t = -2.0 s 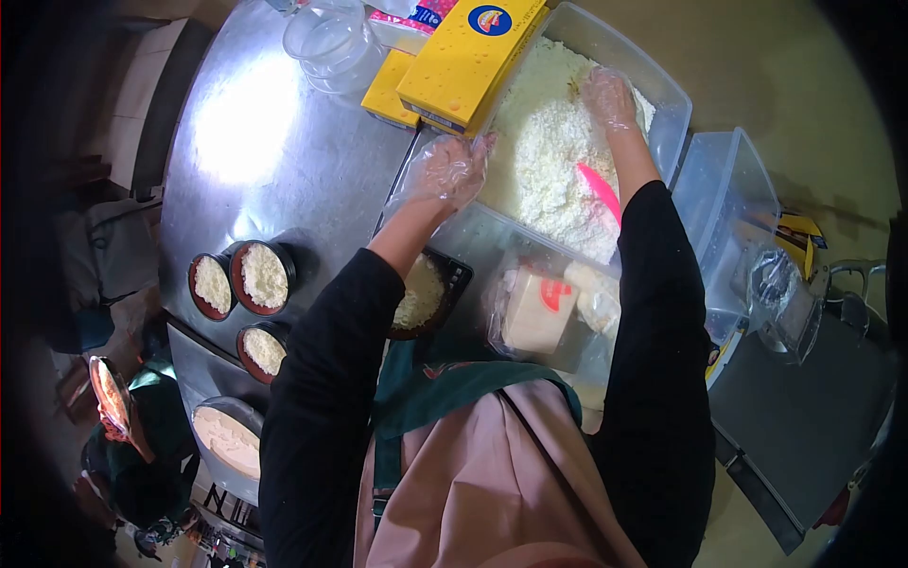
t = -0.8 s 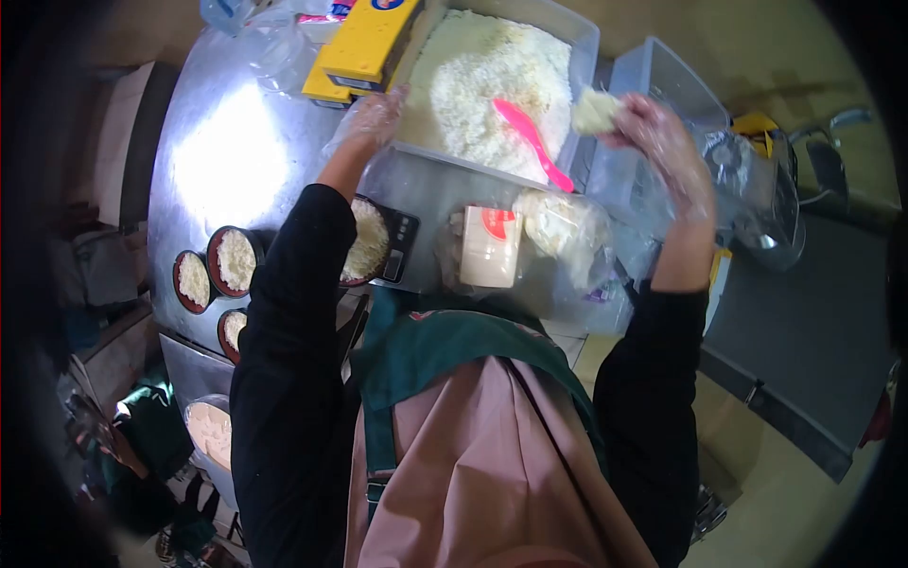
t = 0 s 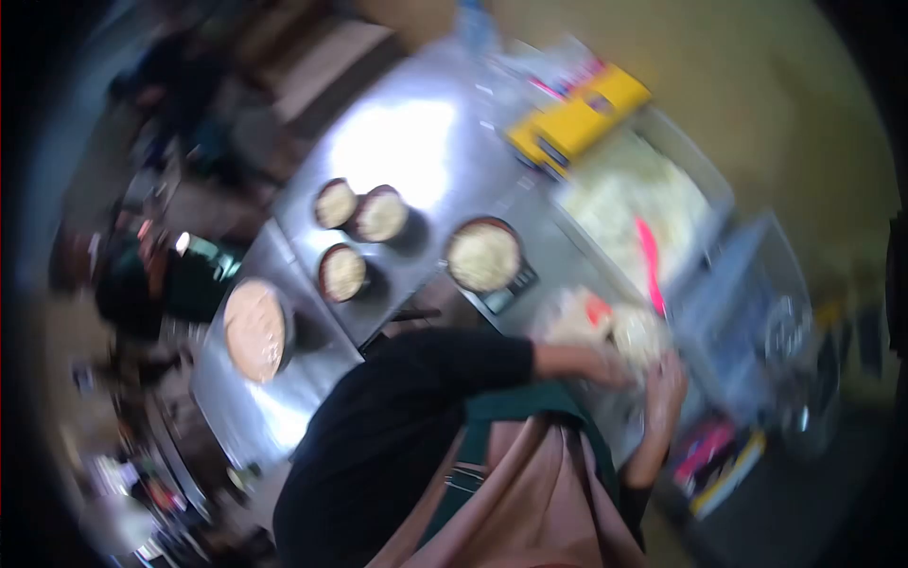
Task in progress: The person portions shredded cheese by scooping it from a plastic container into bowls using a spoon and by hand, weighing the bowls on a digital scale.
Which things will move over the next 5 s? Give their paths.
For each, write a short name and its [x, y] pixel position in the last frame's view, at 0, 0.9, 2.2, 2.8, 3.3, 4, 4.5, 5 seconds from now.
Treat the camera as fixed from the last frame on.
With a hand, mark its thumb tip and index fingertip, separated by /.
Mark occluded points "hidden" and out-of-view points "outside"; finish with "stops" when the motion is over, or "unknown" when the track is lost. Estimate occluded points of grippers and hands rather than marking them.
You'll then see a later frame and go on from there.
pink plastic spoon: [651, 260] [651, 260] [642, 203] [668, 259] [683, 220] [656, 225] [655, 223] [657, 258]
left hand: [621, 381]/[624, 384] [650, 385]/[647, 382] [577, 180]/[561, 192] stops
right hand: [657, 362]/[660, 357] [673, 349]/[672, 338] [648, 204]/[651, 208] [668, 255]/[674, 267] [677, 223]/[685, 234] [650, 229]/[653, 235] [656, 229]/[663, 225] [652, 256]/[660, 269]

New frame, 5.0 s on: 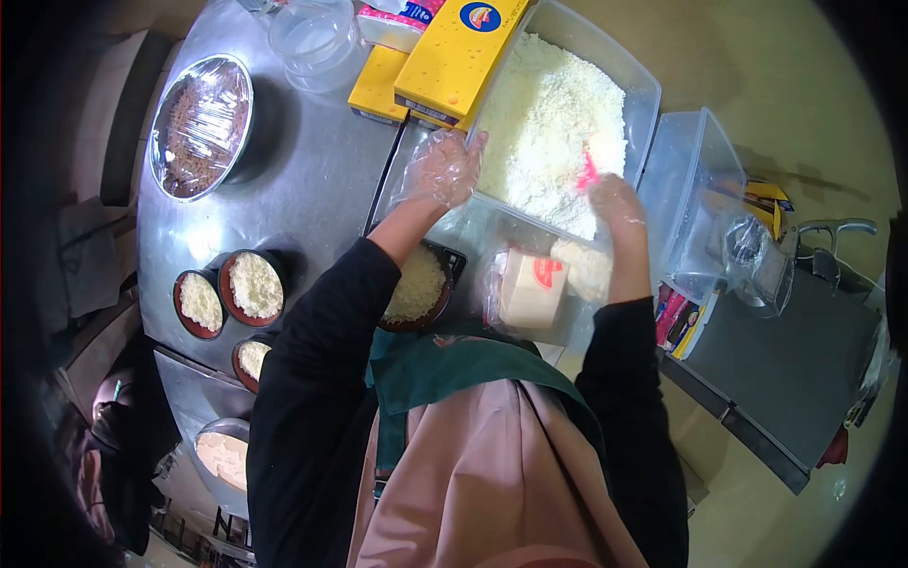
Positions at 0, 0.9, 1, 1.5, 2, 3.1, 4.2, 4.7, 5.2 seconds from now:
pink plastic spoon: [589, 177] [601, 120] [579, 136] [591, 193] [595, 160] [642, 195] [642, 195] [608, 178] [604, 140]
right hand: [585, 179]/[594, 187] [603, 128]/[609, 137] [583, 140]/[591, 148] [608, 186]/[614, 194] [610, 160]/[611, 161] [560, 202]/[573, 193] [688, 275]/[687, 252] [615, 162]/[615, 158] [608, 142]/[612, 142]

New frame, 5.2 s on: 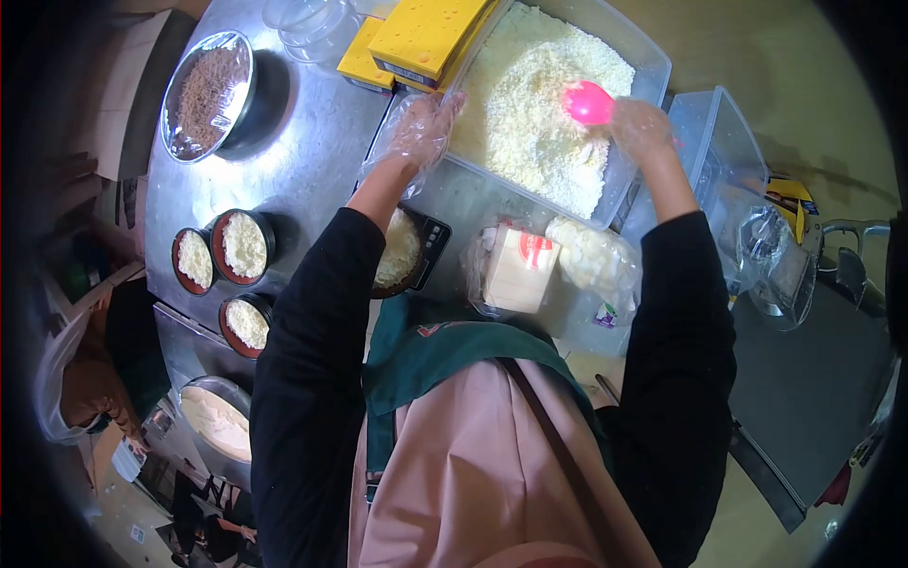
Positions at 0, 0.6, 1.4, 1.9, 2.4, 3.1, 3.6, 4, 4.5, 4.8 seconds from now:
pink plastic spoon: [600, 108] [568, 103] [545, 111] [589, 174] [588, 185] [549, 158] [583, 149] [591, 138] [596, 147] [606, 121]
right hand: [609, 114]/[614, 115] [576, 103]/[589, 111] [547, 128]/[561, 122] [601, 196]/[610, 192] [605, 192]/[619, 195] [568, 160]/[564, 144] [592, 154]/[599, 149] [591, 150]/[609, 147] [609, 150]/[615, 147] [548, 161]/[565, 145]

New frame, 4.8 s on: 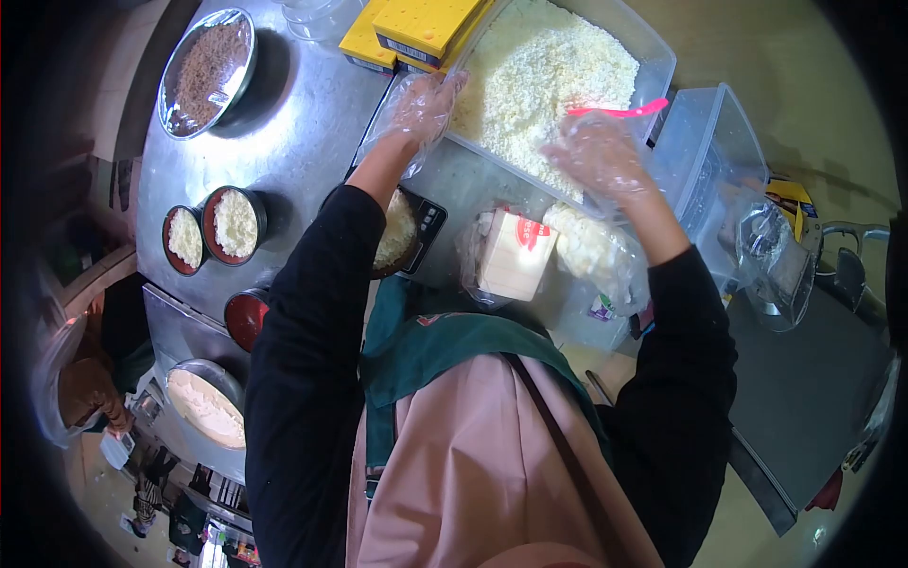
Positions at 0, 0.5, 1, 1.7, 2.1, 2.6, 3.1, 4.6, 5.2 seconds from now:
pink plastic spoon: [613, 112] [613, 112] [613, 112] [613, 112] [613, 112] [601, 121] [607, 129] [393, 229] [392, 227]
white lump of cheese: [554, 143] [577, 145] [573, 143] [667, 227] hidden hidden hidden hidden hidden
left hand: [464, 75]/[443, 84] [466, 76]/[442, 82] [468, 75]/[445, 82] [269, 206]/[271, 199] [256, 226]/[262, 217] [203, 334]/[205, 313] [207, 308]/[215, 291] [325, 264]/[333, 249] [305, 264]/[324, 249]
right hand: [549, 144]/[567, 130] [598, 134]/[599, 129] [575, 143]/[565, 126] [681, 244]/[674, 219] [661, 289]/[657, 270] [621, 119]/[614, 100] [634, 138]/[639, 135] [424, 238]/[427, 215] [424, 236]/[423, 219]

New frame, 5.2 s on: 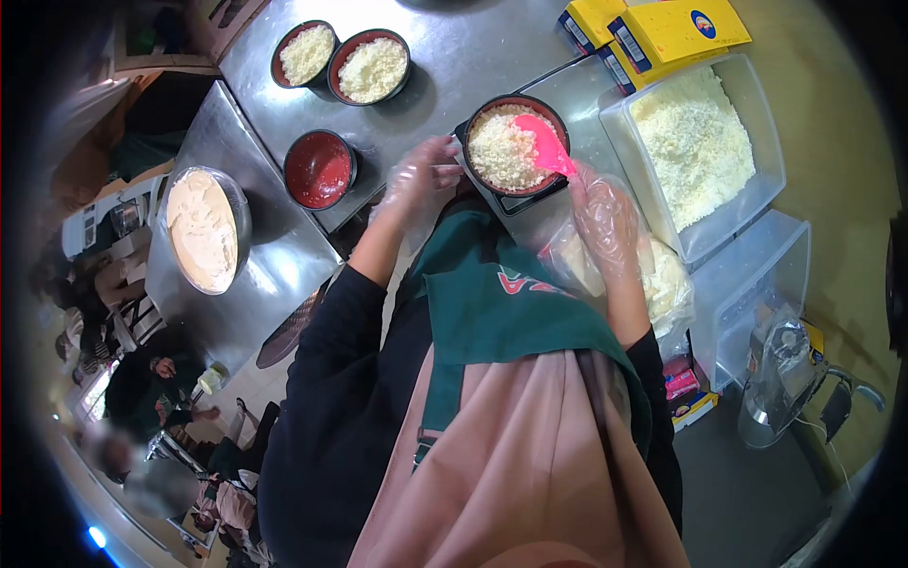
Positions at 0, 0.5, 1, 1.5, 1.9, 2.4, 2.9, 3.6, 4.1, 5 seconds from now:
pink plastic spoon: [555, 156] [556, 159] [571, 160] [580, 161] [510, 131] [541, 133] [564, 168] [596, 167] [573, 156] [589, 167]
red and black bowl: [321, 169] [314, 167] [312, 139] [384, 95] [460, 105] [412, 66] [414, 73] [428, 81] [415, 80] [389, 77]
left hand: [438, 138]/[452, 142] [330, 173]/[354, 169] [338, 169]/[341, 160] [372, 139]/[369, 128] [417, 115]/[438, 103] [367, 83]/[389, 70] [375, 91]/[383, 79] [394, 95]/[405, 83] [376, 97]/[397, 88] [354, 97]/[369, 88]
right hand: [576, 181]/[577, 169] [577, 179]/[575, 182] [595, 183]/[582, 188] [603, 186]/[587, 191] [547, 175]/[541, 141] [571, 169]/[571, 152] [588, 182]/[582, 180] [623, 193]/[615, 186] [601, 186]/[593, 176] [612, 191]/[606, 184]

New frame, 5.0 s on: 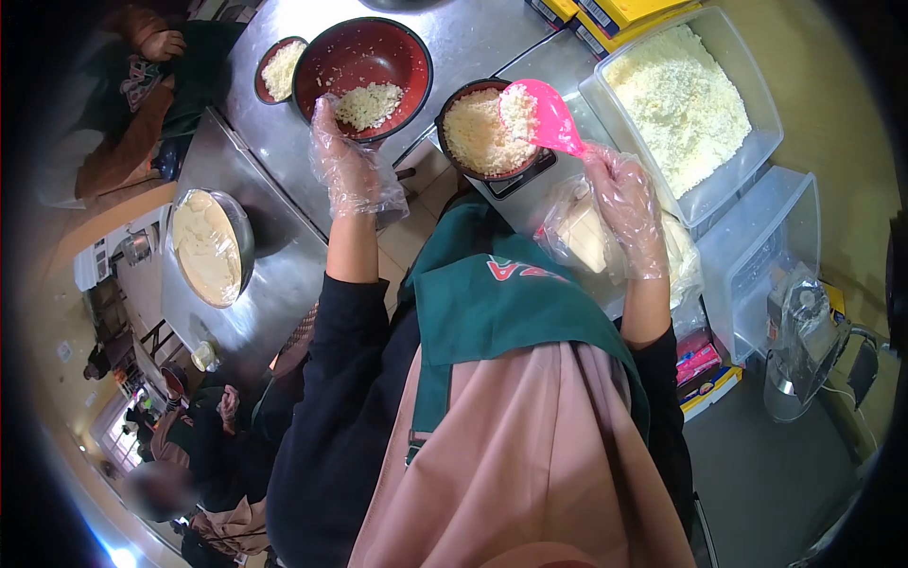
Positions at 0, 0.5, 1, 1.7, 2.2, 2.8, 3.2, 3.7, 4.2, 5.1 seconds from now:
pink plastic spoon: [562, 133] [558, 132] [516, 76] [532, 82] [359, 95] [568, 53] [700, 156] [699, 169] [686, 166] [675, 176]
red and black bowl: [488, 129] [488, 129] [488, 129] [496, 135] [345, 141] [351, 122] stops
red and black bowl: [362, 80] [374, 80] [409, 80] [431, 110] [287, 144] [366, 22] [530, 58] [531, 67] [538, 63] [547, 50]
left hand: [320, 101]/[337, 91] [330, 100]/[347, 89] [359, 93]/[387, 80] [377, 125]/[404, 113] [257, 165]/[274, 151] [323, 25]/[341, 22] [508, 29]/[496, 48] [517, 54]/[493, 62] [524, 45]/[499, 43] [631, 64]/[632, 42]
right hand: [589, 155]/[586, 151] [588, 156]/[584, 154] [556, 123]/[547, 94] [535, 128]/[545, 103] [375, 131]/[377, 114] [572, 99]/[579, 90] [701, 174]/[697, 182] [710, 178]/[711, 181] [699, 159]/[705, 161] [685, 151]/[687, 142]

